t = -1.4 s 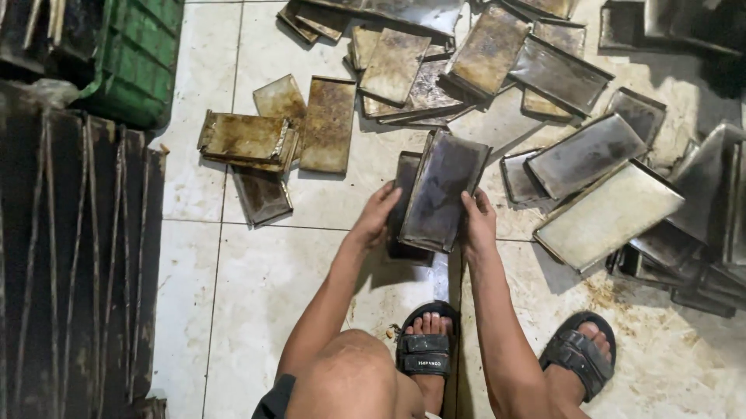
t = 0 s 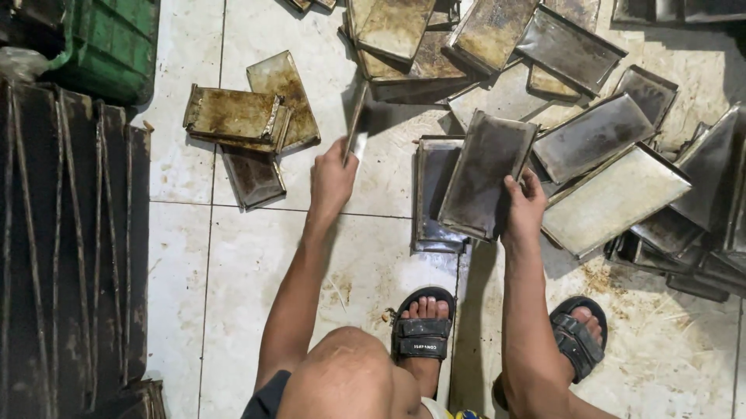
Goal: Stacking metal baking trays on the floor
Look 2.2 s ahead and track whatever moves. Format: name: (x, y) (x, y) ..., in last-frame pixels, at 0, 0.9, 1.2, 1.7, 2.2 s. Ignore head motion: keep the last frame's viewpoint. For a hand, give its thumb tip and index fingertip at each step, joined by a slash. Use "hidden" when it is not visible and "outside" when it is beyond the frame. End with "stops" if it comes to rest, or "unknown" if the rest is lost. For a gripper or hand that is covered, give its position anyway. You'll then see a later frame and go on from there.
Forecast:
bunch of dark metal baking trays: (487, 175) (496, 197) (481, 201) (494, 211) (479, 214)
brown-stained metal baking tray: (357, 120) (449, 190) (441, 194) hidden hidden
left hand: (356, 158)/(356, 142) (437, 208)/(426, 180) (444, 221)/(425, 187) (473, 240)/(443, 185) (463, 240)/(433, 192)
right hand: (507, 178)/(518, 167) (517, 200)/(537, 184) (493, 206)/(507, 189) (512, 216)/(524, 204) (497, 218)/(507, 204)

